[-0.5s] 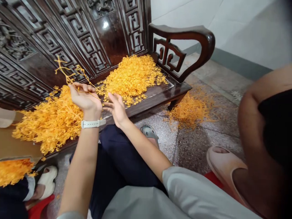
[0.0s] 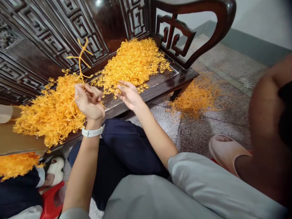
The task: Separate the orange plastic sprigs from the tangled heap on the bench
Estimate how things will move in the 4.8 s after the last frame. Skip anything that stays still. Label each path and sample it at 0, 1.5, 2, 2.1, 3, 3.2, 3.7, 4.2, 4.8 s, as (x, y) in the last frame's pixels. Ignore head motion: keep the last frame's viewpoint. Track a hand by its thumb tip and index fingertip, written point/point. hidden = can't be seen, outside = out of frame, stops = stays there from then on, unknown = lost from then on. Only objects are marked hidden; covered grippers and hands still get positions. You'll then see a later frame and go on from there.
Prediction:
orange plastic sprig: (83, 74) (83, 91) (92, 99) (90, 97) (78, 92) (77, 93) (77, 91) (77, 89) (78, 89)
left hand: (72, 83)/(90, 93) (82, 92)/(84, 97) (87, 95)/(82, 98) unknown
right hand: (116, 85)/(119, 82) (109, 100)/(116, 93) (119, 88)/(120, 100) (118, 88)/(120, 102) (112, 86)/(112, 78) (114, 83)/(112, 76) (118, 80)/(114, 74) (113, 78)/(112, 76) (96, 94)/(99, 93)

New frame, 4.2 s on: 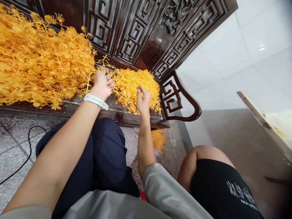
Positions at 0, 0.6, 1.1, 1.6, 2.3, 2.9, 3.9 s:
orange plastic sprig: (101, 66) (103, 68) (111, 79) (96, 69) (95, 60) (107, 83) (120, 101)
left hand: (106, 68)/(104, 72) (108, 69)/(108, 72) (108, 73)/(106, 74) (98, 65)/(98, 68) (98, 58)/(97, 62) (97, 65)/(96, 68) (130, 82)/(129, 83)
right hand: (138, 90)/(137, 87) (124, 92)/(121, 91) (136, 105)/(130, 113) (157, 149)/(140, 155) (144, 93)/(141, 89) (123, 110)/(121, 114) (143, 106)/(143, 104)

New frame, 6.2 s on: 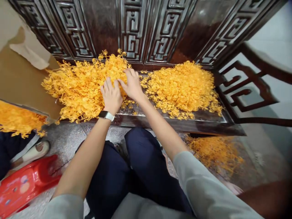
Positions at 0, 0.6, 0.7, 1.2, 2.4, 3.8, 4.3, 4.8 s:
orange plastic sprig: hidden hidden hidden hidden hidden (130, 38) (155, 111) (166, 125)
left hand: (118, 92)/(115, 81) (106, 86)/(95, 78) (109, 88)/(96, 78) (110, 90)/(96, 79) (120, 85)/(117, 88) (102, 72)/(112, 67) (109, 75)/(117, 78) (116, 75)/(113, 69)
right hand: (119, 79)/(120, 73) (108, 79)/(108, 81) (110, 74)/(110, 76) (102, 79)/(105, 81) (154, 77)/(147, 76) outside/(131, 27) (153, 99)/(153, 108) (176, 111)/(171, 117)

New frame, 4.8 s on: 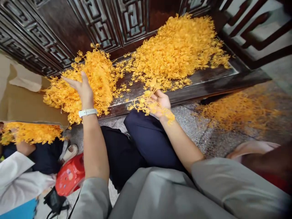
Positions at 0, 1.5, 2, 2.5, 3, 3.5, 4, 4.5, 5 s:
orange plastic sprig: (151, 102) (160, 98) (144, 73) (260, 3) outside outside outside hidden outside
left hand: (86, 74)/(87, 69) (153, 93)/(152, 90) (142, 49)/(135, 55) (183, 23)/(172, 28) outside (195, 14)/(187, 5) outside outside/(248, 6) outside/(236, 7)
right hand: (155, 84)/(153, 92) (166, 90)/(167, 96) (155, 67)/(153, 70) outside/(251, 16) outside unknown

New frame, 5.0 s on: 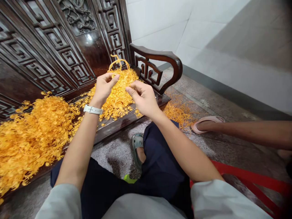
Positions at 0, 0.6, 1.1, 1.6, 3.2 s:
orange plastic sprig: (122, 79) (112, 92) (113, 84) (148, 73) (148, 90)
left hand: (120, 75)/(118, 81) (106, 68)/(109, 76) (106, 65)/(105, 68) (95, 73)/(99, 79) (102, 79)/(98, 83)
right hand: (126, 84)/(131, 95) (121, 95)/(127, 102) (122, 91)/(128, 101) (143, 78)/(145, 92) (151, 85)/(151, 100)

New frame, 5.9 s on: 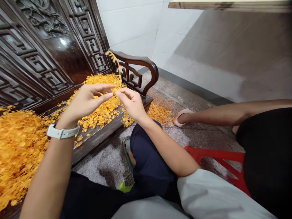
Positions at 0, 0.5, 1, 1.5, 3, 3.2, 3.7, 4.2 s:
orange plastic sprig: (118, 89) (117, 94) (114, 97) (115, 99) (121, 99) (121, 99) (125, 97) (107, 94)
left hand: (116, 95)/(115, 90) (115, 97)/(108, 98) (113, 92)/(104, 93) (110, 96)/(102, 96) (92, 91)/(94, 92) (91, 94)/(102, 98) (104, 112)/(108, 106) (91, 106)/(82, 93)
right hand: (114, 89)/(118, 99) (107, 99)/(112, 102) (105, 97)/(112, 104) (108, 102)/(117, 107) (116, 88)/(118, 95) (118, 87)/(121, 94) (126, 86)/(128, 89) (112, 92)/(109, 94)

